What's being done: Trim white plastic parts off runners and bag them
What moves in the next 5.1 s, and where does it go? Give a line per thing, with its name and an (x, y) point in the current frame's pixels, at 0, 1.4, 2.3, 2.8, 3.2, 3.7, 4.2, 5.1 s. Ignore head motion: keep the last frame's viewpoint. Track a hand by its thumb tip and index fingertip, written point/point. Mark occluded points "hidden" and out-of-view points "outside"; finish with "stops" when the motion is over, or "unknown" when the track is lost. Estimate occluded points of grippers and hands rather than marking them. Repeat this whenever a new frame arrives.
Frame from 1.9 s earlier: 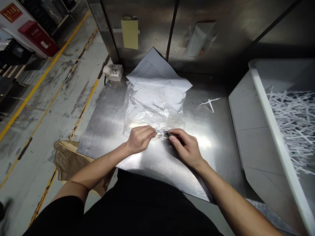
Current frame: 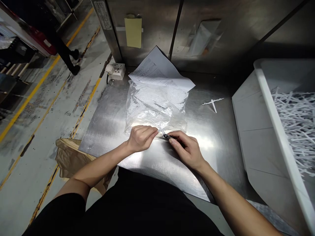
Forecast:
white plastic runner with parts: (161, 134) (165, 137) (165, 139) (165, 139) (165, 139) (165, 139) (164, 135) (162, 134)
left hand: (157, 131)/(157, 133) (160, 140)/(159, 141) (161, 138)/(160, 139) (161, 138)/(158, 141) (161, 138)/(158, 141) (163, 140)/(158, 141) (160, 136)/(160, 136) (157, 132)/(156, 138)
right hand: (170, 139)/(167, 136) (171, 136)/(168, 133) (172, 137)/(169, 135) (170, 138)/(167, 135) (171, 138)/(167, 135) (170, 137)/(166, 135) (174, 133)/(170, 132) (172, 137)/(168, 134)

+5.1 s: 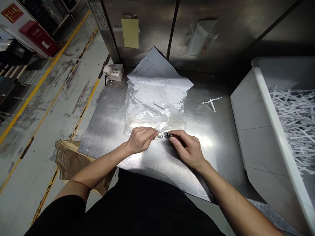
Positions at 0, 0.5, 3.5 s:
small black metal cutter: (168, 135) (168, 136) (165, 129)
white plastic runner with parts: (161, 134) (161, 134) (133, 137)
right hand: (171, 137)/(167, 134) (172, 138)/(168, 135) (162, 132)/(161, 126)

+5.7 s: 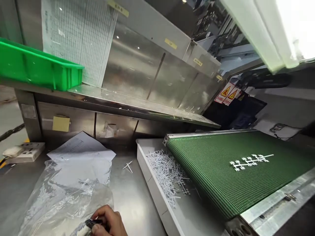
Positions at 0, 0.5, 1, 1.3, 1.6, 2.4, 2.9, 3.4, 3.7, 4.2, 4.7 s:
small black metal cutter: hidden hidden (93, 222) (96, 217) (89, 230) (88, 231) (88, 234) stops
white plastic runner with parts: hidden hidden outside (88, 229) outside outside outside outside outside outside outside

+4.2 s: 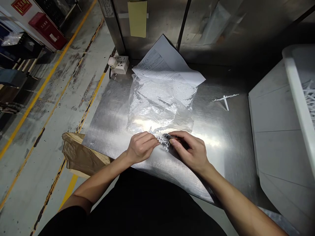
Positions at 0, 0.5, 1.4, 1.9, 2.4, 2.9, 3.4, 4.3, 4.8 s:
white plastic runner with parts: (163, 142) (163, 142) (165, 142) (165, 145) (165, 143) (161, 134) stops
left hand: (158, 141)/(158, 144) (158, 141)/(158, 145) (160, 143)/(161, 143) (159, 142)/(161, 143) (159, 142)/(161, 142) (155, 137)/(158, 139) stops

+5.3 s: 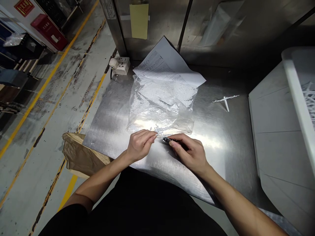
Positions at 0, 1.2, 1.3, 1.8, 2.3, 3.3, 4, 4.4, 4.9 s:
small black metal cutter: (167, 140) (168, 136) (168, 136) (168, 136) (169, 137) (166, 139) (172, 134) (168, 141) (166, 142)
white plastic runner with parts: (160, 133) (165, 142) (165, 142) (166, 143) (165, 142) (166, 144) (160, 134) stops
left hand: (155, 136)/(159, 137) (160, 143)/(162, 144) (159, 144)/(162, 144) (159, 144)/(162, 145) (160, 143)/(162, 144) (160, 143)/(162, 144) (155, 137)/(156, 143) stops
right hand: (170, 140)/(167, 139) (171, 137)/(169, 134) (171, 137)/(169, 134) (171, 137)/(168, 135) (172, 138)/(169, 136) (169, 140)/(166, 137) (175, 135)/(172, 134) (171, 142)/(169, 139) (169, 144)/(165, 141)

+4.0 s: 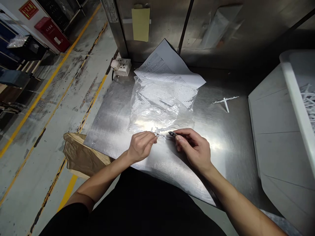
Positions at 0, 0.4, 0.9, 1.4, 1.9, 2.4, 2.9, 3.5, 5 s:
small black metal cutter: (173, 134) (168, 141) (167, 142) (167, 140) (171, 138) (174, 137) (169, 139) (175, 135) (172, 135)
white plastic runner with parts: (160, 134) (159, 135) (160, 135) (161, 133) (159, 132) (101, 134) hidden hidden hidden
left hand: (156, 137)/(157, 143) (154, 136)/(155, 143) (156, 137)/(155, 143) (156, 136)/(159, 137) (153, 135)/(155, 136) (101, 140)/(101, 137) (76, 154)/(77, 152) (151, 147)/(151, 147) (149, 145)/(148, 145)
right hand: (175, 135)/(173, 134) (171, 142)/(169, 139) (170, 144)/(166, 141) (171, 141)/(168, 140) (175, 138)/(172, 137) (177, 137)/(174, 136) (172, 140)/(170, 138) (177, 136)/(175, 134) (175, 136)/(174, 134)

